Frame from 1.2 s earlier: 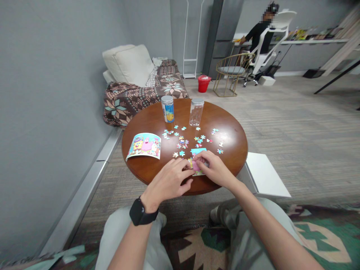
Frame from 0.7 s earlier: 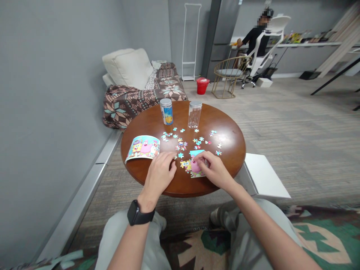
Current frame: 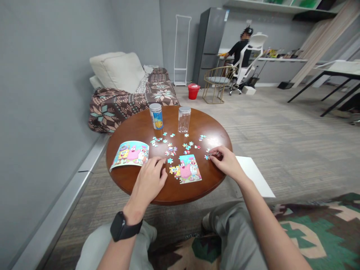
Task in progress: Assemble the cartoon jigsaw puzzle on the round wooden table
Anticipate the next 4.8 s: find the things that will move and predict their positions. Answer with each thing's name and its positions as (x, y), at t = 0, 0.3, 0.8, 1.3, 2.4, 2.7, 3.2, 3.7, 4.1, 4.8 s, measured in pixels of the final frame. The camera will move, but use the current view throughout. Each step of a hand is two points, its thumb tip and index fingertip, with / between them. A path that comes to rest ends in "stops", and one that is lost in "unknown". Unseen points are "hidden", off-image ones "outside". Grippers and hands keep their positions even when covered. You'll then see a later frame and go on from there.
small multicolored puzzle piece: (208, 150) (208, 150) (208, 150) (208, 150) (211, 146) (182, 166) (177, 177) (197, 156) (202, 161) (202, 161)
yellowish puzzle piece: (163, 163) (163, 163) (163, 163) (163, 163) (163, 163) (163, 163) (163, 163) (163, 163) (165, 164) (165, 170)
left hand: (163, 168)/(167, 161) (163, 168)/(168, 164) (163, 168)/(168, 163) (163, 168)/(167, 163) (163, 168)/(168, 164) (166, 169)/(170, 168) (177, 184)/(179, 178) (160, 168)/(162, 170) (164, 168)/(165, 167) (165, 171)/(163, 172)
right hand: (211, 156)/(210, 154) (208, 155)/(209, 157) (213, 152)/(210, 151) (208, 156)/(209, 157) (207, 148)/(210, 147) (186, 168)/(184, 167) (177, 175)/(178, 176) (198, 156)/(198, 155) (203, 158)/(202, 159) (204, 156)/(202, 158)

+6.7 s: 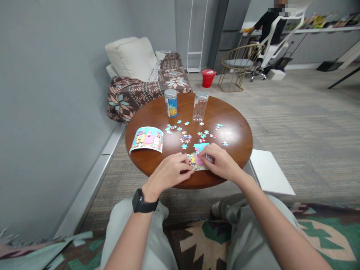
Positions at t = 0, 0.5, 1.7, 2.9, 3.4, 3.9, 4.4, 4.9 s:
left hand: (193, 170)/(191, 174) (193, 170)/(192, 173) (189, 169)/(188, 158) (185, 155)/(186, 147) (185, 156)/(187, 148) (183, 155)/(185, 147) stops
right hand: (202, 157)/(201, 162) (202, 158)/(200, 163) (203, 157)/(200, 160) (201, 134)/(200, 132) (202, 134)/(201, 136) (203, 133)/(201, 133) (202, 135)/(201, 133) (203, 136)/(200, 137)

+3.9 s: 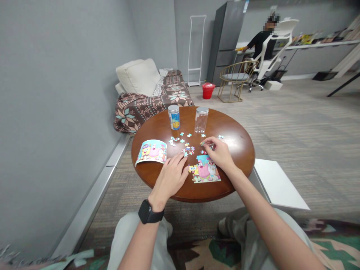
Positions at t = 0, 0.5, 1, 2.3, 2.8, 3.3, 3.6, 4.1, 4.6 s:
left hand: (187, 167)/(189, 159) (186, 166)/(187, 160) (186, 166)/(187, 158) (187, 166)/(186, 158) (187, 166)/(186, 158) (187, 166)/(186, 158) (179, 155)/(179, 147) (175, 154)/(176, 154) (175, 155)/(176, 155)

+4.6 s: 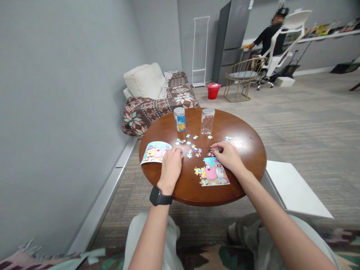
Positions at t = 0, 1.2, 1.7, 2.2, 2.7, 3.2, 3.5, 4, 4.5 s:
blue and purple puzzle piece: (182, 152) (197, 158) (200, 163) stops
left hand: (182, 156)/(183, 157) (196, 161)/(196, 162) (198, 175)/(201, 174) (198, 174)/(201, 178) (198, 174)/(201, 177) (198, 175)/(200, 176) (198, 174)/(199, 170) (197, 173)/(200, 168) (191, 166)/(193, 164)
right hand: (214, 149)/(210, 149) (200, 160)/(197, 159) (201, 162)/(198, 163) (200, 163)/(199, 163) (199, 163)/(198, 163) (200, 162)/(200, 164) (206, 148)/(204, 151) (235, 146)/(234, 146) (218, 150)/(215, 146)

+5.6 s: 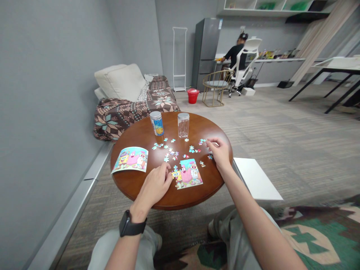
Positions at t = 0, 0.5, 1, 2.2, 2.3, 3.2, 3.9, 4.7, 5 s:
small multicolored puzzle piece: (202, 163) (202, 163) (202, 163) (208, 140) (208, 143) (202, 153) (204, 153) (171, 173) (175, 181)
left hand: (169, 173)/(171, 172) (170, 173)/(171, 173) (169, 172)/(171, 172) (169, 170)/(169, 163) (169, 170)/(170, 164) (169, 169)/(170, 165) (169, 169)/(171, 165) (173, 174)/(172, 175) (174, 183)/(176, 183)
right hand: (206, 140)/(208, 141) (205, 141)/(207, 142) (204, 141)/(207, 142) (208, 141)/(210, 138) (207, 144)/(209, 141) (202, 155)/(203, 154) (207, 156)/(203, 154) (180, 167)/(178, 168) (186, 161)/(183, 161)

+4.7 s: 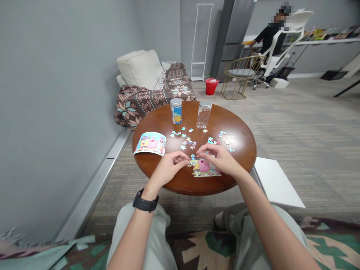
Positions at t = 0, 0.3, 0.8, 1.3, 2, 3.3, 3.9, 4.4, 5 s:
small multicolored puzzle piece: (190, 160) (192, 168) (191, 172) stops
light blue puzzle piece: hidden hidden hidden hidden (210, 140) (217, 141) (217, 142) (219, 141) (215, 146)
left hand: (191, 162)/(190, 162) (192, 170)/(193, 170) (193, 170)/(192, 172) (194, 171)/(191, 171) (187, 156)/(187, 156) stops
right hand: (199, 155)/(197, 156) (204, 150)/(201, 151) (203, 151)/(200, 152) (203, 151)/(200, 152) (211, 143)/(209, 139) (218, 144)/(215, 140) (219, 142)/(216, 140) (220, 142)/(216, 140) (216, 146)/(218, 147)

